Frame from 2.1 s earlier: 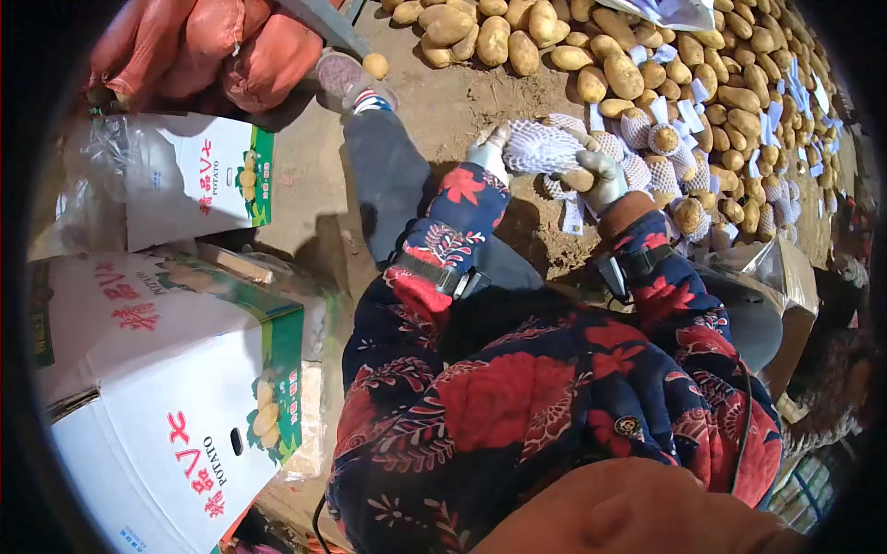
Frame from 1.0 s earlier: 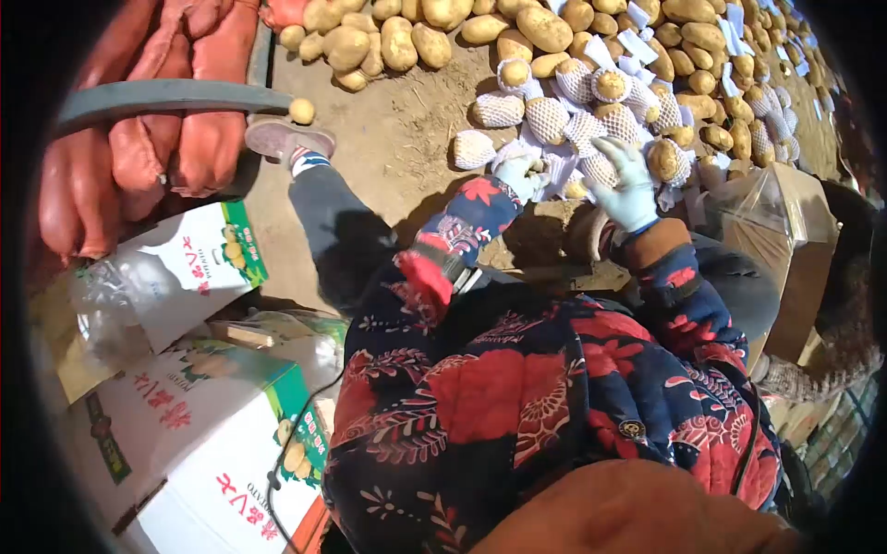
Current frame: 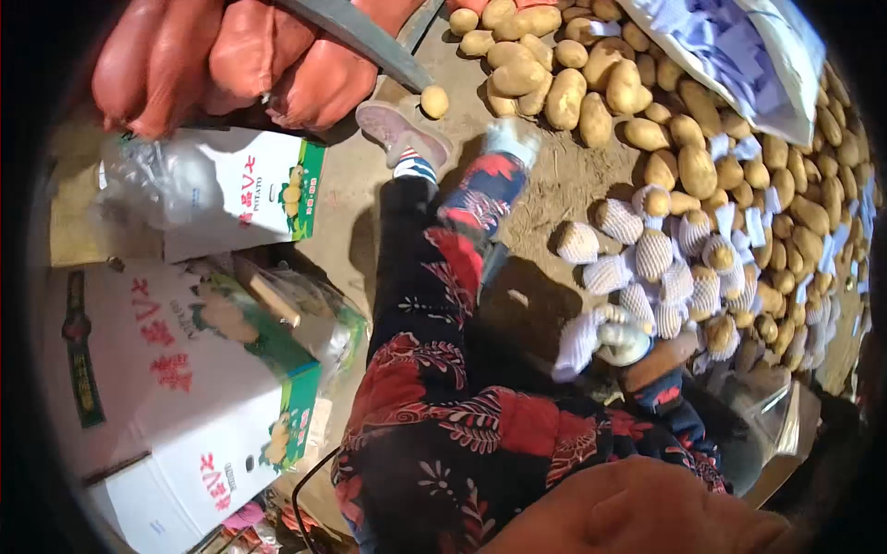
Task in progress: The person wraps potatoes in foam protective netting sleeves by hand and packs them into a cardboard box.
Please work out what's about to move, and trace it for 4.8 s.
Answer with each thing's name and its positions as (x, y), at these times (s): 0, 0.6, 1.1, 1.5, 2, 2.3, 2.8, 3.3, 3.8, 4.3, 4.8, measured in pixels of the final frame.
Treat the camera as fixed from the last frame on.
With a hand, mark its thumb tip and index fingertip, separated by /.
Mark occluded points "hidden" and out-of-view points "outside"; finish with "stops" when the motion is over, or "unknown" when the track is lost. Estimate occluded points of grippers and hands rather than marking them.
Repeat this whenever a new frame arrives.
yellow potato: (434, 101) (496, 105) (695, 322) (742, 371) hidden hidden hidden hidden hidden hidden hidden
white foam net sleeve: (577, 345) (648, 243) (663, 312) (735, 346) hidden hidden hidden hidden hidden hidden hidden
white foam net sleeve: hidden hidden hidden hidden hidden hidden hidden hidden (757, 299) (732, 272) (706, 270)
left hand: (535, 130)/(509, 111) (503, 108)/(471, 97) (689, 327)/(699, 298) (711, 375)/(711, 365) (637, 361)/(634, 351) (606, 371)/(598, 363) (633, 357)/(622, 350) (693, 345)/(689, 336) (705, 297)/(705, 271) (720, 290)/(725, 243) (692, 261)/(715, 245)
right hand: (600, 335)/(588, 339) (652, 259)/(648, 245) (725, 351)/(707, 310) (731, 358)/(760, 341) (781, 471)/(793, 461) (747, 416)/(758, 399) (762, 395)/(772, 376) (817, 399)/(819, 382) (758, 290)/(769, 297) (742, 293)/(741, 283) (789, 270)/(799, 280)

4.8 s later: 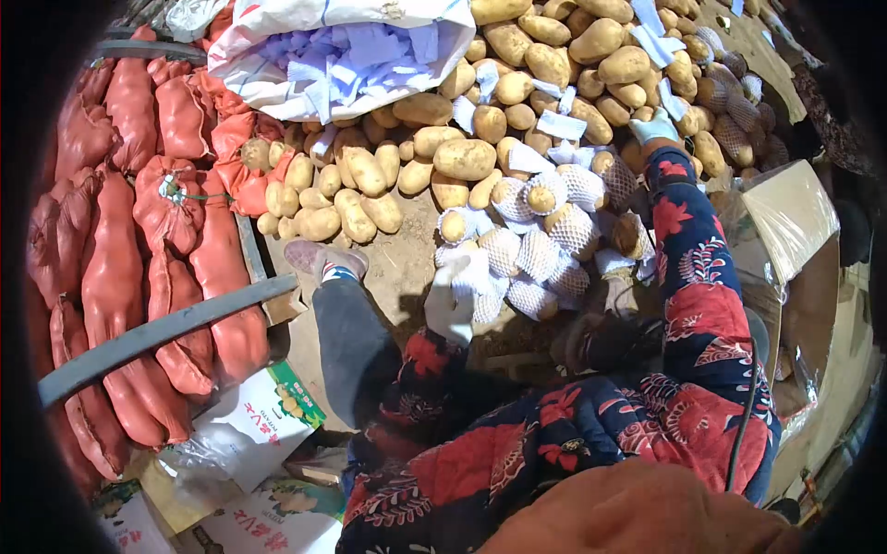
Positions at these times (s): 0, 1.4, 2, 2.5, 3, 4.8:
white foam net sleeve: (474, 277) (786, 320) hidden hidden hidden hidden
yellow potato: (647, 116) (789, 323) hidden hidden hidden hidden
white foam net sleeve: hidden (512, 193) (489, 189) (448, 268) (450, 299) (793, 321)
yellow potato: hidden hidden (506, 92) (506, 92) (512, 209) (798, 310)
left hand: (456, 284)/(458, 254) (499, 295)/(505, 290) (463, 286)/(439, 254) (465, 289)/(452, 263) (460, 294)/(456, 271) (494, 280)/(501, 275)
right hand: (633, 113)/(657, 104) (720, 203)/(692, 185) (507, 177)/(509, 167) (514, 124)/(514, 105) (548, 191)/(529, 178) (785, 249)/(783, 217)

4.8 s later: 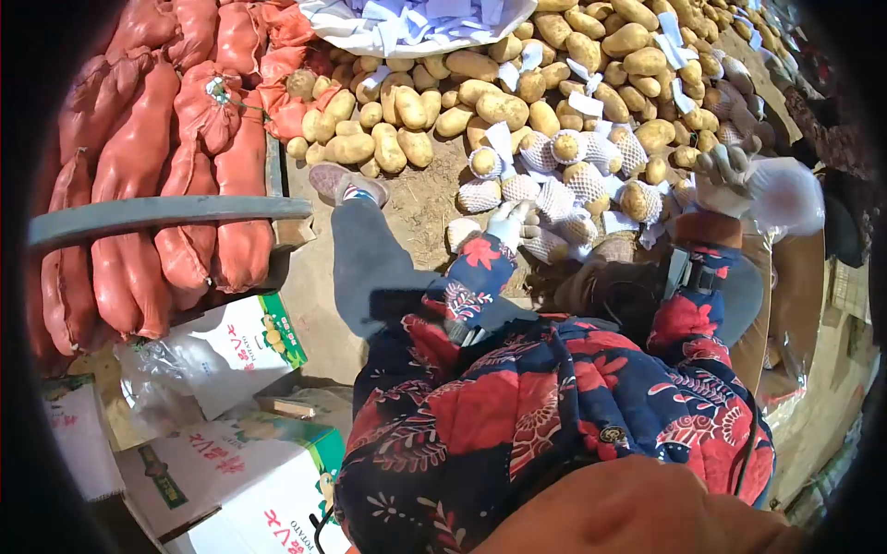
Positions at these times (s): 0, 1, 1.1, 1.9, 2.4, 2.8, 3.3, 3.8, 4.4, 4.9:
potato in foam net: (485, 162) (485, 162) (485, 162) (485, 162) (485, 162) (485, 162) (485, 162) (485, 162) (473, 165) (520, 186)
white foam net sleeve: hidden (499, 173) (500, 174) (510, 193) (520, 202) (524, 205) (531, 206) (813, 276) hidden hidden
yellow potato: hidden hidden hidden (527, 177) (540, 193) (543, 194) (532, 204) (809, 276) hidden hidden
potato in foam net: (567, 147) (567, 147) (567, 147) (567, 147) (567, 147) (567, 147) (567, 147) (567, 147) (562, 135) (537, 154)
left hand: (523, 199)/(528, 200) (497, 175)/(501, 165) (502, 179)/(502, 166) (498, 180)/(505, 173) (502, 187)/(511, 178) (524, 194)/(520, 180) (520, 196)/(523, 188) (507, 184)/(480, 170) (490, 160)/(473, 149) (514, 163)/(516, 156)
right hand: (768, 165)/(758, 127) (626, 122)/(630, 115) (656, 150)/(666, 146) (529, 187)/(527, 162) (542, 193)/(545, 172) (547, 191)/(546, 171) (562, 193)/(539, 176) (628, 123)/(630, 104) (558, 130)/(568, 105) (545, 125)/(533, 135)

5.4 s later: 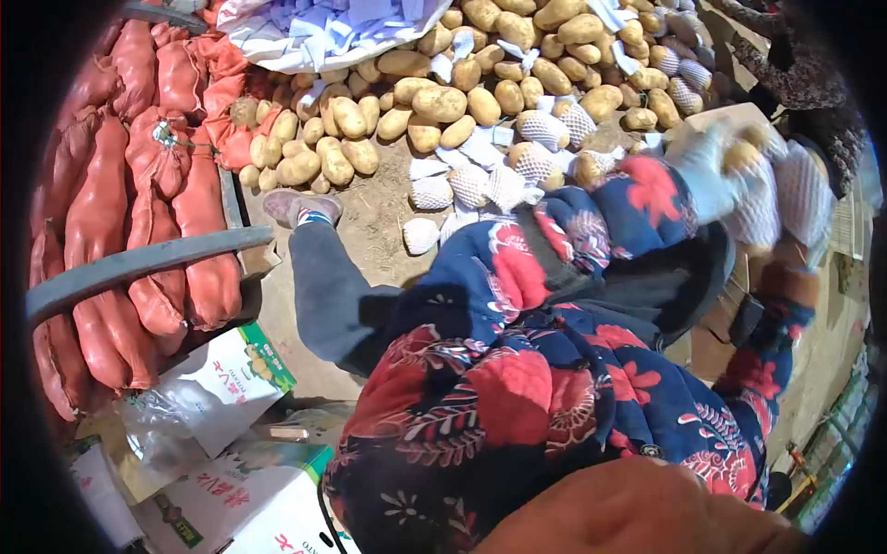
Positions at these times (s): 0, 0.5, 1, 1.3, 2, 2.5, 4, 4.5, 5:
potato in foam net: (507, 188) (498, 182) (499, 177) (510, 197) (515, 204) (506, 143) hidden hidden hidden
potato in foam net: (542, 129) (542, 129) (533, 124) (552, 131) (537, 166) (552, 142) hidden hidden hidden
potato in foam net: (535, 165) (535, 165) (535, 165) (535, 165) hidden hidden (535, 212) (611, 180) (624, 164)
left hand: (754, 187)/(728, 128) (521, 190)/(502, 160) (514, 186)/(507, 163) (514, 187)/(508, 165) (500, 163)/(492, 148) (517, 111)/(507, 92) (557, 208)/(546, 196) (574, 134)/(575, 140) (569, 157)/(550, 142)
right hand: (792, 176)/(781, 156) (606, 99)/(605, 71) (529, 133)/(532, 101) (541, 123)/(545, 103) (539, 126)/(525, 139) (569, 121)/(543, 111) (680, 188)/(676, 159) (632, 175)/(616, 148) (651, 167)/(626, 141)

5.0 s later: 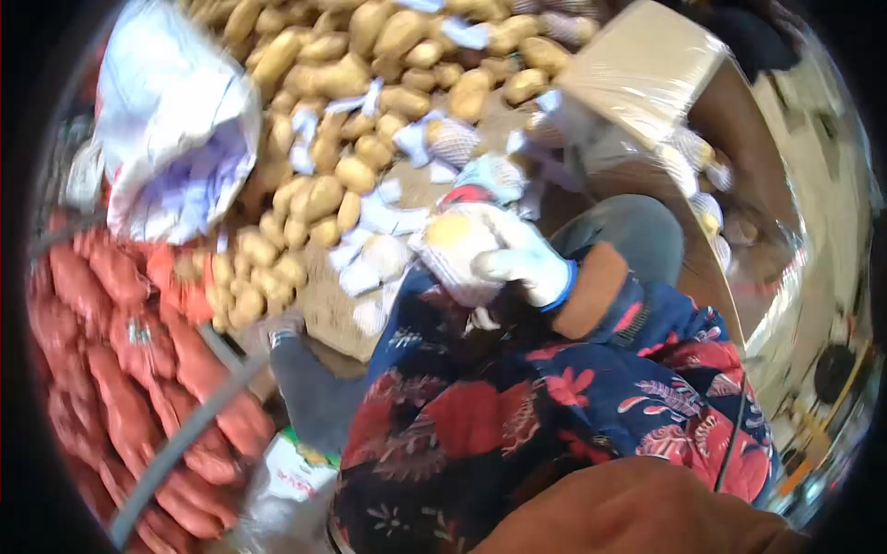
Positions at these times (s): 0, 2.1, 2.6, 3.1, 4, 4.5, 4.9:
potato in foam net: (387, 256) (379, 254) (378, 243) (377, 242) (555, 230) hidden hidden
potato in foam net: (452, 140) (452, 140) (440, 140) (399, 177) (644, 231) (665, 114) hidden
left hand: (459, 183)/(436, 173) (396, 245)/(375, 233) (394, 241)/(373, 225) (333, 237)/(348, 223) (521, 251)/(514, 162) (408, 222)/(414, 215) (485, 228)/(485, 199)
right hand: (481, 261)/(455, 215) (729, 88)/(738, 78) (428, 147)/(439, 122) (385, 173)/(387, 155) (707, 210)/(669, 183) (647, 149)/(634, 124) (809, 153)/(801, 133)

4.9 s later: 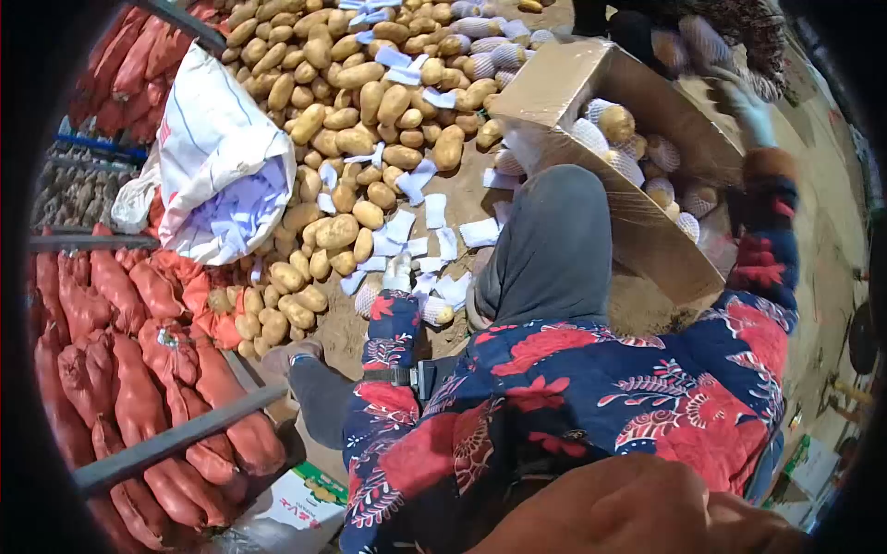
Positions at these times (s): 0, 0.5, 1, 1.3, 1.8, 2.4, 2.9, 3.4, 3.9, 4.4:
potato in foam net: (435, 310) (435, 310) (428, 307) (426, 307) (439, 302) (378, 298) (454, 248) (736, 199) hidden hidden
potato in foam net: hidden hidden (385, 340) (385, 340) (385, 340) (392, 334) (425, 252) (715, 169) hidden hidden
potato in foam net: (369, 301) (369, 301) (369, 301) (369, 301) (369, 301) (369, 301) (375, 320) (379, 335) (383, 346) (388, 299)
left hand: (441, 213)/(448, 200) (366, 282)/(364, 279) (443, 310)/(434, 298) (439, 316)/(430, 299) (441, 283)/(438, 280) (412, 322)/(399, 315) (375, 245)/(408, 214) (390, 278)/(385, 269) (398, 338)/(382, 336) (377, 304)/(381, 286)
right hand: (724, 79)/(713, 69) (395, 237)/(375, 230) (401, 281)/(398, 275) (415, 283)/(411, 273) (411, 275)/(413, 253) (381, 275)/(380, 263) (456, 212)/(427, 216) (756, 164)/(753, 157) (382, 264)/(370, 249) (397, 287)/(397, 255)

